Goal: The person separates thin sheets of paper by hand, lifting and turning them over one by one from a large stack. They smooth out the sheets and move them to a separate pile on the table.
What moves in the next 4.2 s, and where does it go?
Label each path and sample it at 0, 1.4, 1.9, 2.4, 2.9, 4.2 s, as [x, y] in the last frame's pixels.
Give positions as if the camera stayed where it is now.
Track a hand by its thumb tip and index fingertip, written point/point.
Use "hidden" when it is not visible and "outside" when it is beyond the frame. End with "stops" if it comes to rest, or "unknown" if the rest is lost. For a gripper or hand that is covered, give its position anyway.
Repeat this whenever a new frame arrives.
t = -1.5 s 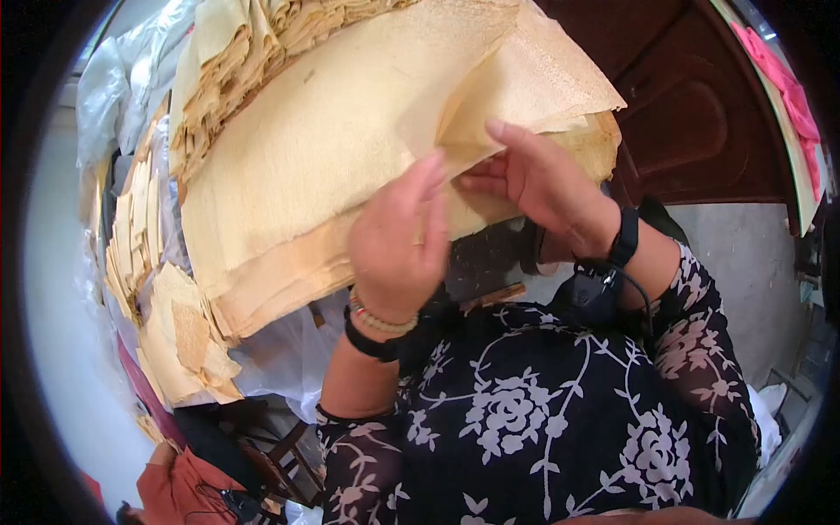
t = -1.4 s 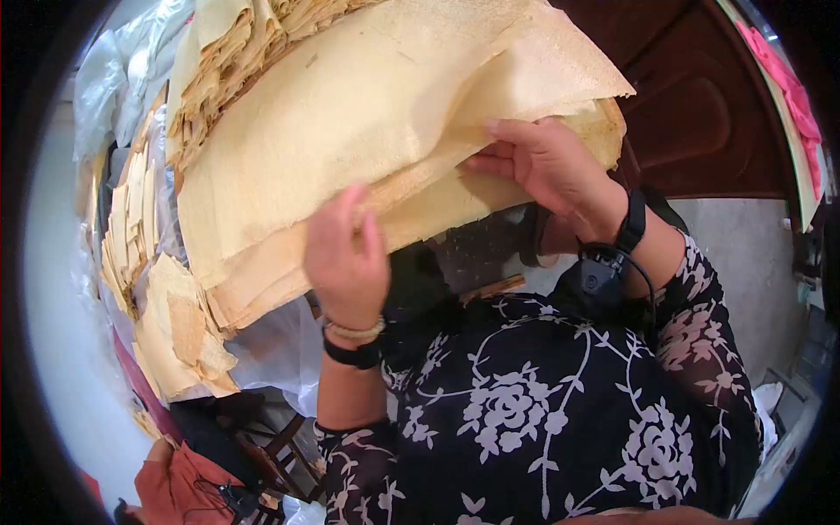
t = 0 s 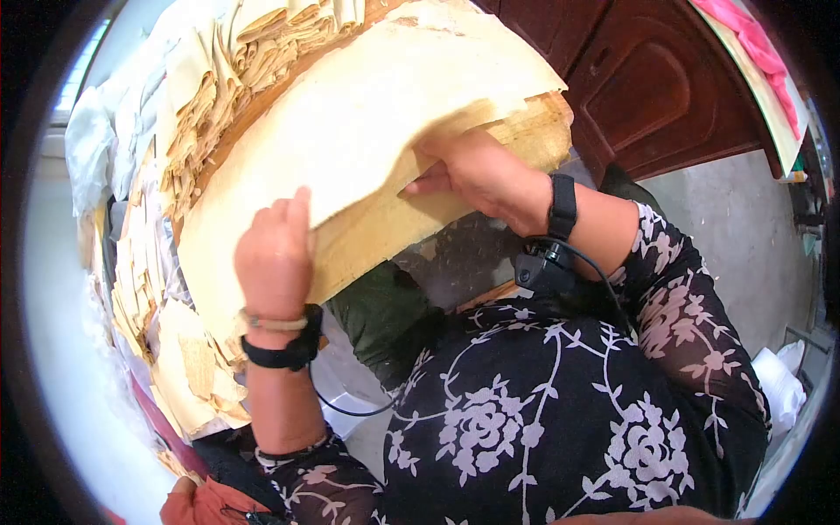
large pale yellow sheet with a small hole: [348, 131] [349, 125] [354, 83] [309, 78] [311, 54] [327, 68]
left hand: [296, 228]/[305, 188] [309, 204]/[304, 187] [334, 182]/[324, 179] [294, 170]/[302, 172] [301, 170]/[315, 169] [324, 155]/[336, 170]
right hand: [418, 141]/[403, 142] [417, 137]/[405, 148] [390, 95]/[382, 110] [368, 66]/[352, 51] [363, 85]/[356, 58] [418, 59]/[395, 78]

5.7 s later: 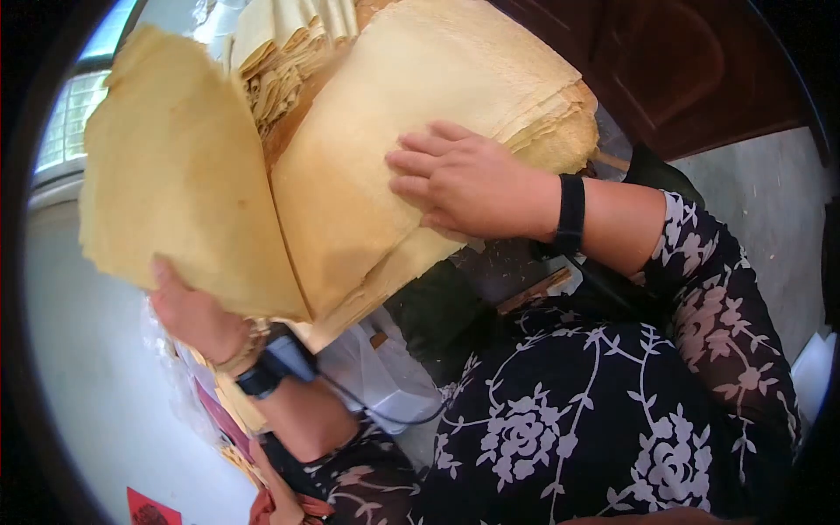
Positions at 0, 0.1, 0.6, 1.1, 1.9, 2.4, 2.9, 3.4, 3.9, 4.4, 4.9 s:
large pale yellow sheet with a small hole: [184, 184] [157, 229] [96, 342] [316, 202] [328, 241] [369, 226] stops
smaller creased pale yellow sheet: hidden hidden hidden [442, 87] [437, 110] [437, 110] [475, 112] [473, 101] [368, 82] [389, 152] [461, 97]
left hand: [171, 259]/[165, 251] [135, 308]/[116, 304] unknown
right hand: [428, 223]/[409, 193] [429, 228]/[408, 189] [393, 339]/[381, 297] [488, 161]/[413, 163] [412, 194]/[382, 151] [465, 223]/[461, 189] [498, 187]/[499, 172] [562, 117]/[568, 117] [394, 120]/[386, 118] [429, 193]/[415, 160] [488, 171]/[476, 124]

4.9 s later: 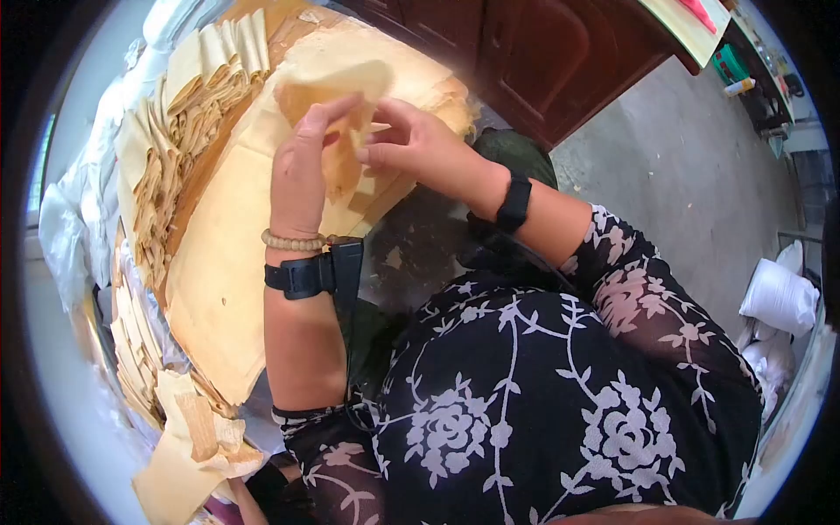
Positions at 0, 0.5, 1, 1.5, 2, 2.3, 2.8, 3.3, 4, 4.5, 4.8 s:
smaller creased pale yellow sheet: [339, 105] [363, 96] [361, 124] [337, 109] [335, 108] [337, 106] [334, 95] [356, 111] [355, 120] [348, 131] [354, 126]
narrow torn piece of pale yellow sheet: hidden hidden hidden hidden [154, 106] [90, 147] [125, 271] [241, 269] [221, 189] [226, 201] [229, 223]
left hand: [324, 113]/[347, 105] [398, 162]/[380, 145] [271, 148]/[279, 150] [169, 182]/[176, 181] unknown
right hand: [357, 149]/[350, 122] [410, 108]/[389, 129] [412, 108]/[392, 125] [414, 104]/[394, 119] [420, 104]/[405, 106] [422, 109]/[408, 110] [411, 96]/[407, 63] [388, 65]/[389, 74] [386, 88]/[385, 98] [389, 92]/[389, 99] [405, 116]/[403, 105]

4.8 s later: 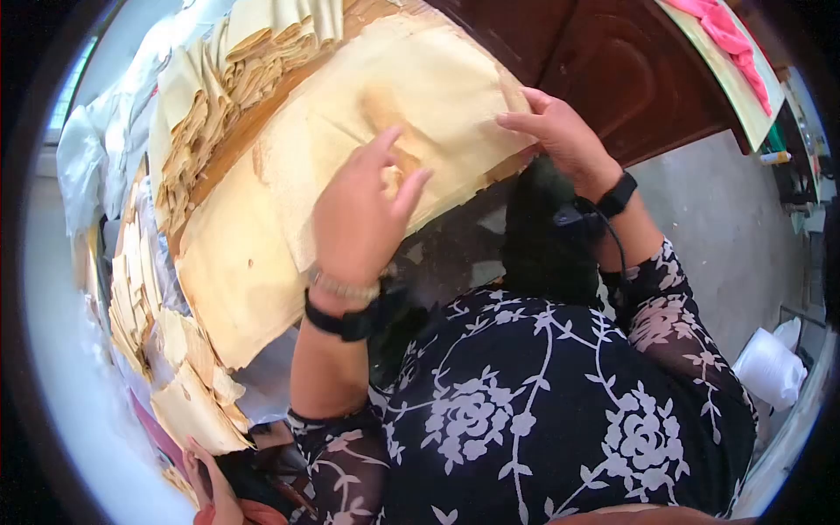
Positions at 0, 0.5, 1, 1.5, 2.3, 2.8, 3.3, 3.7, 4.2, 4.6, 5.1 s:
large pale yellow sheet with a small hole: [269, 223] [269, 223] [244, 257] [252, 284] [235, 279] [225, 280] [221, 267] [222, 258] [252, 244] [253, 240] [292, 220]
smaller creased pale yellow sheet: [427, 112] [407, 115] [395, 130] stops
left hand: [412, 182]/[388, 140] [339, 247]/[331, 237] [266, 346]/[257, 341] [251, 358]/[259, 350] [261, 363]/[246, 349] [251, 356]/[240, 344] [229, 326]/[231, 322] [224, 310]/[225, 309] [228, 307]/[220, 301] [196, 296]/[200, 281] [200, 211]/[203, 217]
right hand: [500, 117]/[493, 105] [390, 118]/[381, 99] [265, 305]/[256, 291] [284, 321]/[269, 309] [253, 341]/[250, 333] [235, 331]/[240, 320] [226, 324]/[236, 316] [217, 321]/[230, 314] [237, 340]/[240, 330] [249, 293]/[244, 283] [268, 274]/[247, 253]

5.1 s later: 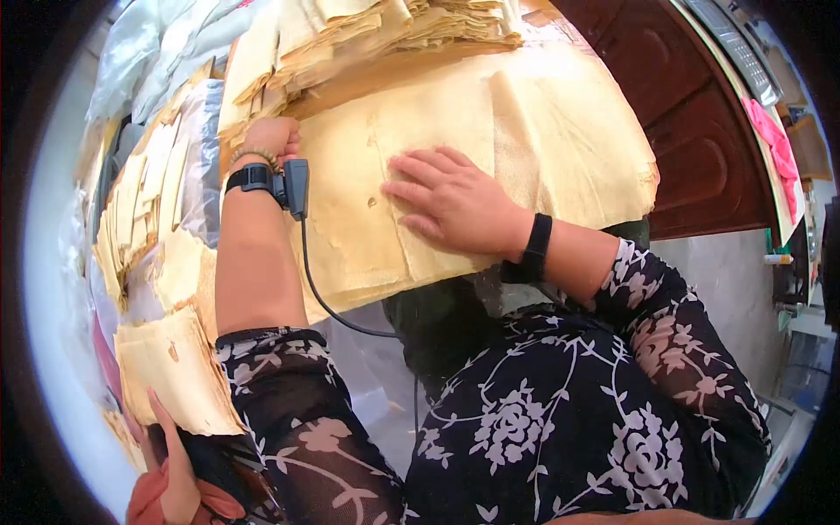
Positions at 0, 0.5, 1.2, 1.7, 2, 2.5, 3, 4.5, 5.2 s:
large pale yellow sheet with a small hole: [394, 177] [389, 181] [392, 189] [465, 179] [504, 176] [482, 174] [500, 173] [537, 179] [536, 196]
left hand: [296, 125]/[297, 133] [302, 125]/[299, 136] [328, 169]/[322, 171] [400, 111]/[403, 116] [432, 124]/[422, 141] [337, 167]/[346, 166] [372, 173]/[383, 174] [568, 231]/[560, 227] [423, 161]/[426, 155]
right hand: [414, 219]/[395, 187] [412, 222]/[397, 189] [417, 220]/[400, 192] [479, 198]/[470, 172] [538, 134]/[550, 121] [534, 110]/[531, 121] [540, 115]/[532, 130] [546, 170]/[531, 183] [552, 171]/[530, 174]

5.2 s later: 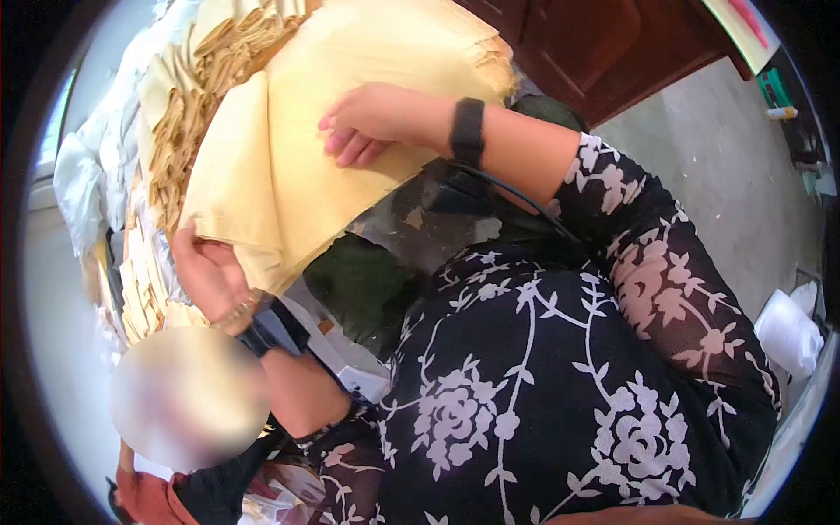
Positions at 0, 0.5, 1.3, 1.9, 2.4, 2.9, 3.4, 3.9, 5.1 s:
large pale yellow sheet with a small hole: [302, 171] [239, 263] stops
smaller creased pale yellow sheet: hidden hidden [290, 145] [262, 144] [245, 84] [256, 87] [268, 143] [297, 138] [277, 129]
narrow torn piece of pale yellow sheet: [236, 171] [162, 213] [252, 218] [267, 211] [165, 206] [251, 179] hidden hidden hidden
left hand: [191, 218]/[195, 209] [93, 253]/[97, 241] [234, 228]/[217, 225] [208, 185]/[197, 194] [126, 220]/[130, 216] [322, 196]/[318, 167] [261, 245]/[258, 223] [315, 224]/[313, 200] [338, 165]/[322, 139]
right hand: [333, 121]/[326, 134] [311, 133]/[310, 131] [334, 91]/[322, 62] [318, 194]/[291, 162] [306, 75]/[311, 82] [276, 86]/[275, 90] [358, 214]/[304, 187] [373, 165]/[373, 154] [351, 81]/[360, 99]

